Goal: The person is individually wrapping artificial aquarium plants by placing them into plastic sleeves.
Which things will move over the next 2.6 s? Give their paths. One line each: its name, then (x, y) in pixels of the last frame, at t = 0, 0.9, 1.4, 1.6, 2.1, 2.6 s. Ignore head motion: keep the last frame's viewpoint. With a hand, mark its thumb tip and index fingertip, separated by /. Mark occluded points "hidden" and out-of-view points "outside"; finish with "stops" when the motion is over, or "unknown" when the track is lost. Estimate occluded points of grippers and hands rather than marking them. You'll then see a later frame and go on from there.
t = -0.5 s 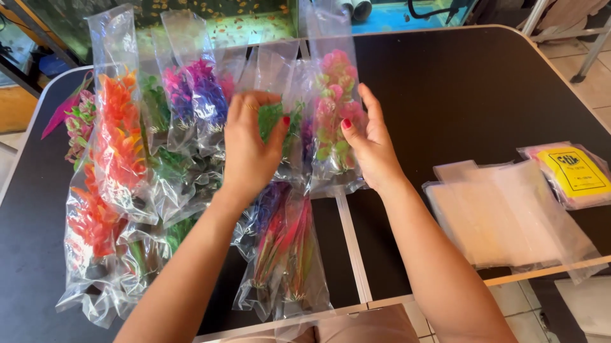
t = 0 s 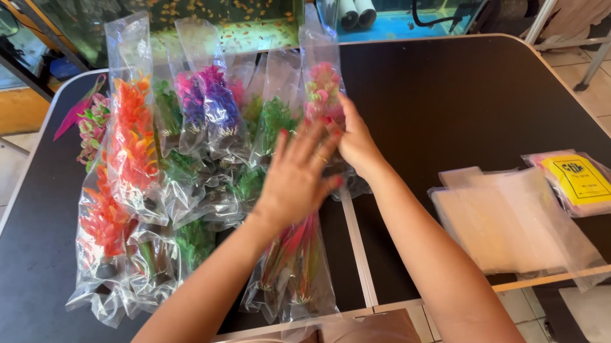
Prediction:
pink and green artificial plant in plastic sleeve: (324, 103) (336, 134) (340, 133) (337, 132) (333, 122) (334, 123)
left hand: (340, 179)/(340, 132) (335, 203)/(323, 156) (333, 197)/(324, 156) (333, 199)/(325, 158) (317, 190)/(290, 146) (312, 186)/(289, 143)
right hand: (324, 121)/(335, 91) (308, 95)/(306, 85) (323, 93)/(326, 82) (320, 115)/(328, 99) (324, 165)/(336, 127) (322, 166)/(332, 132)

